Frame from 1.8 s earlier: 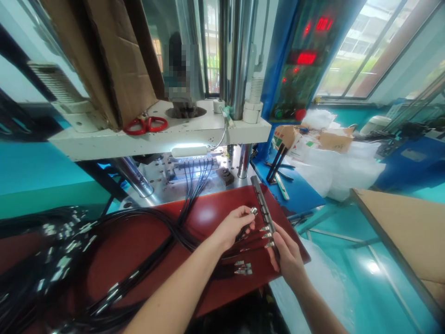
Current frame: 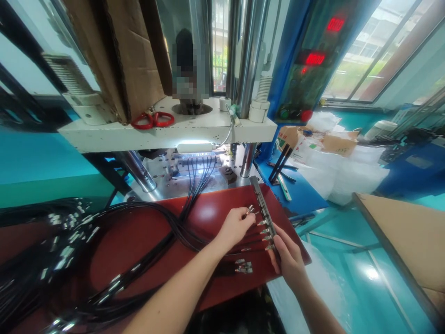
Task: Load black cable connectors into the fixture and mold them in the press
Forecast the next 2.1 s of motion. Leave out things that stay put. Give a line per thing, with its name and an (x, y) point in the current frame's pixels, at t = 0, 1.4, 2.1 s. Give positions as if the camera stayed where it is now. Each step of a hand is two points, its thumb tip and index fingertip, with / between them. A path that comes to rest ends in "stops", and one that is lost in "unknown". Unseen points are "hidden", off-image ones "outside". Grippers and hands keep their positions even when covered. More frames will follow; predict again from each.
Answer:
slotted metal fixture bar: (265, 212) (256, 219) (260, 215)
left hand: (254, 216)/(252, 223) (250, 212)/(243, 214) (242, 198)/(241, 204)

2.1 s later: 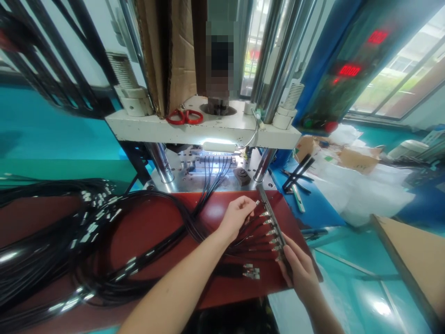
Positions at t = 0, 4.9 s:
slotted metal fixture bar: (273, 223) (248, 203)
bunch of black cables with connectors: (198, 234) (137, 202)
bunch of black cables with connectors: (202, 203) (216, 191)
left hand: (258, 203)/(254, 208) (219, 174)/(231, 182)
right hand: (284, 243)/(277, 233) (239, 143)/(235, 147)

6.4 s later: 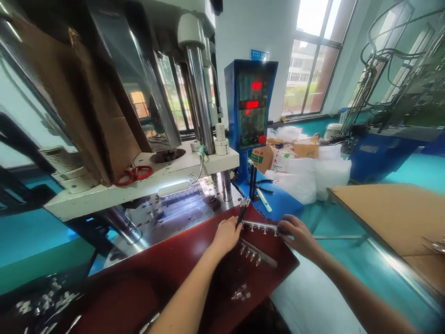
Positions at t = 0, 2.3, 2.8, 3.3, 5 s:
slotted metal fixture bar: (259, 253) hidden hidden (240, 236) hidden
bunch of black cables with connectors: (116, 274) (116, 274) (116, 274) (167, 292) (170, 216)
bunch of black cables with connectors: (240, 217) hidden outside outside outside

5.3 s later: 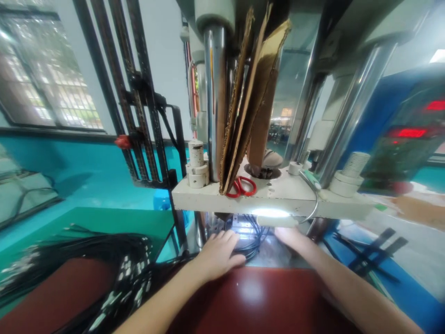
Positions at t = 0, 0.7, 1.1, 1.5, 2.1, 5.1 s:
bunch of black cables with connectors: (249, 247) (241, 254) (242, 255) (243, 257) (243, 254) hidden
left hand: (243, 254)/(240, 242) (242, 231)/(252, 225) (241, 232)/(253, 225) (247, 229)/(256, 225) (247, 235)/(258, 222) unknown

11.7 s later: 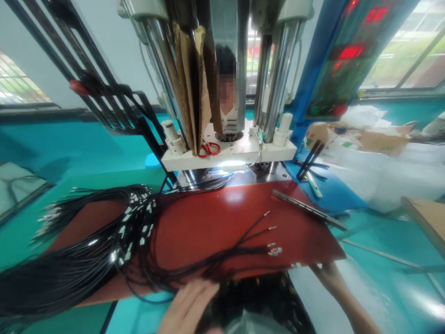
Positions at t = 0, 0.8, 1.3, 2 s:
bunch of black cables with connectors: (221, 255) (244, 228) (244, 236) (253, 230)
left hand: (210, 318)/(213, 284) (231, 240)/(242, 228) (243, 251)/(242, 222) (268, 233)/(261, 244)
right hand: (310, 256)/(308, 250) (278, 306)/(263, 272) (263, 232)/(257, 219) (303, 196)/(292, 180)

